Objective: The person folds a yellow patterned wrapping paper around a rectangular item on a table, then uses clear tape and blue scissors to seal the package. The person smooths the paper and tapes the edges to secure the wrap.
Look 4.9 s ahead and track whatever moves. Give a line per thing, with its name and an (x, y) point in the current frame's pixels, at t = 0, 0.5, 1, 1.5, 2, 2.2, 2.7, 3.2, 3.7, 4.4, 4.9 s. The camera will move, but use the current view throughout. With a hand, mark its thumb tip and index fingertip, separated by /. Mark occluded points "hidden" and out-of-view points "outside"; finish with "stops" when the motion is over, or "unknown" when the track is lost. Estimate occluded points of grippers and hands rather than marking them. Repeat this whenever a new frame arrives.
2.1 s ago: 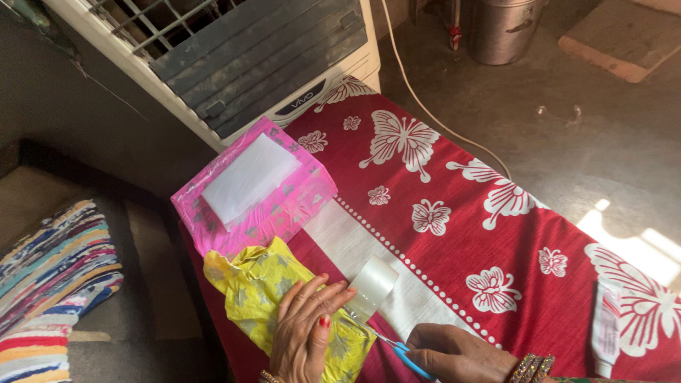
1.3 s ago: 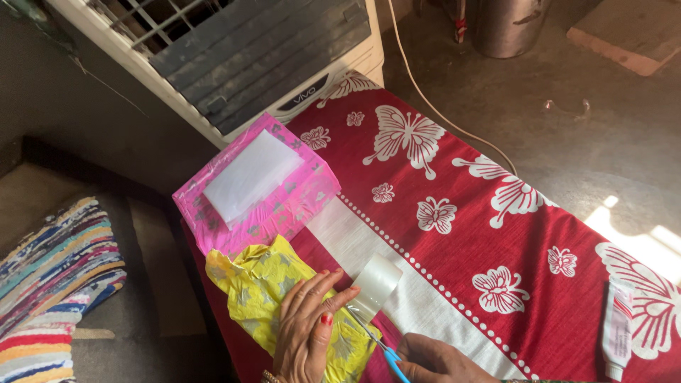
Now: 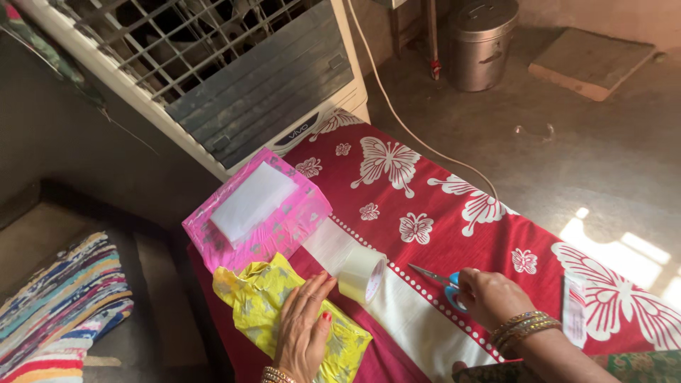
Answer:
yellow patterned wrapped package: (289, 317) (280, 313) (295, 303) (285, 319) (310, 321) (310, 321) (310, 321) (286, 328) (240, 326) outside hidden
blue-handled scissors: (447, 284) (441, 279) (438, 272) (434, 284) (463, 286) (463, 286) (463, 286) (463, 286) (463, 286) (463, 286) hidden
roll of clear tape: (362, 273) (364, 256) (371, 241) (371, 239) (409, 231) stops
left hand: (327, 312)/(329, 277) (347, 311)/(304, 272) (342, 320)/(338, 294) (340, 310)/(339, 288) (283, 337)/(283, 347) (289, 346)/(288, 354) (280, 352)/(310, 328) (267, 358)/(303, 336) outside/(212, 356) outside unknown
right hand: (461, 292)/(465, 287) (454, 294)/(463, 295) (451, 291)/(454, 284) (446, 289)/(448, 279) (445, 258)/(438, 252) (435, 272)/(430, 264) (366, 326)/(378, 294) outside/(316, 302) outside/(69, 368) unknown

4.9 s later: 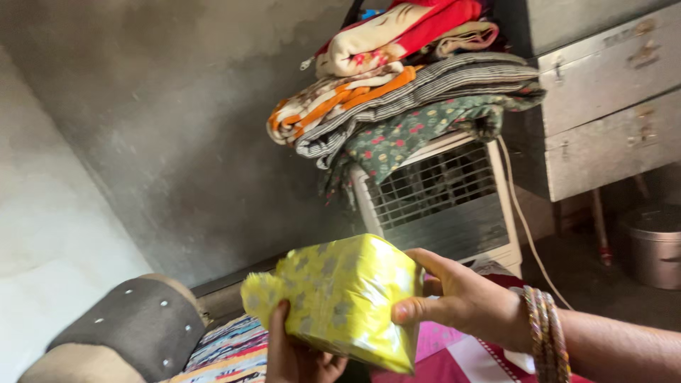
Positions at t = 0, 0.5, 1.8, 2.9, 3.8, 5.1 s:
yellow patterned wrapped package: (343, 300) (317, 322) (426, 290) (416, 266) (426, 282) (422, 300)
left hand: (288, 287)/(336, 272) (273, 271)/(293, 274) (407, 318)/(371, 274) (341, 217)/(335, 203) (373, 246)/(373, 231) (384, 304)/(377, 278)
right hand: (401, 314)/(388, 264) (421, 362)/(392, 335) (457, 328)/(436, 261) (415, 273)/(450, 189) (433, 308)/(450, 223) (443, 351)/(450, 231)

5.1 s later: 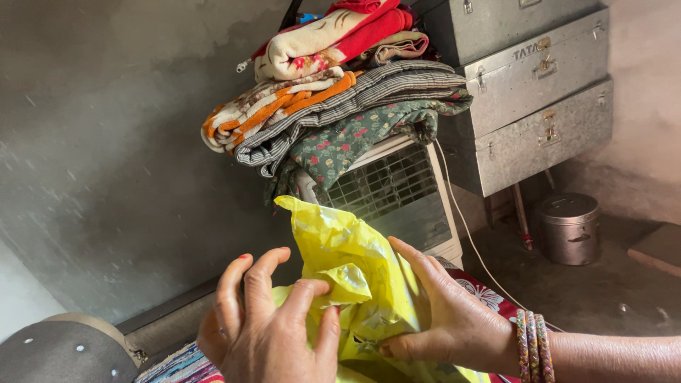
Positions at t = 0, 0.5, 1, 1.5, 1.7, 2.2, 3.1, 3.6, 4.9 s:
yellow patterned wrapped package: (367, 309) (353, 310) (348, 289) (366, 316) (363, 316) (359, 296) (370, 327) (365, 344) (373, 301)
left hand: (331, 318)/(322, 293) (265, 284)/(254, 287) (222, 270)/(219, 272) (183, 279)/(194, 274) (221, 268)/(226, 260) (302, 293)/(291, 288) (259, 268)/(248, 272) (269, 272)/(261, 275) (356, 306)/(349, 263)
right hand: (390, 356)/(388, 237) (391, 359)/(377, 241) (396, 327)/(377, 225) (419, 346)/(382, 241) (421, 347)/(380, 240) (424, 329)/(379, 227) (434, 360)/(376, 261) outside/(366, 322) (401, 313)/(367, 250)

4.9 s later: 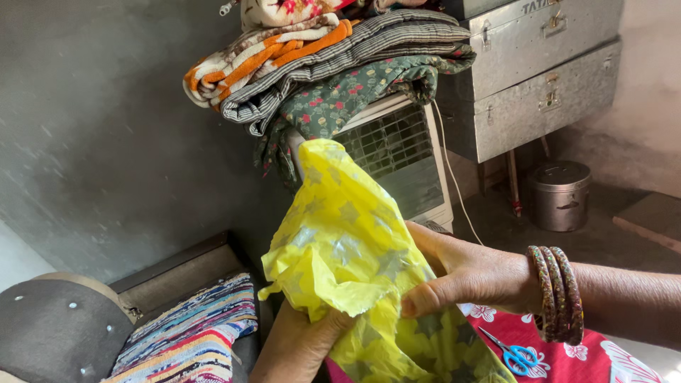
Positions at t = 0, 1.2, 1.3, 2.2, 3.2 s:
yellow patterned wrapped package: (372, 293) (362, 287) (363, 286) (408, 277) (390, 266)
left hand: (353, 300)/(346, 248) (312, 246)/(317, 256) (314, 236)/(320, 258) (398, 267)/(396, 254) (368, 264)/(361, 262)
right hand: (406, 310)/(367, 234) (379, 308)/(342, 268) (377, 285)/(345, 251) (409, 279)/(409, 263) (394, 278)/(390, 258)

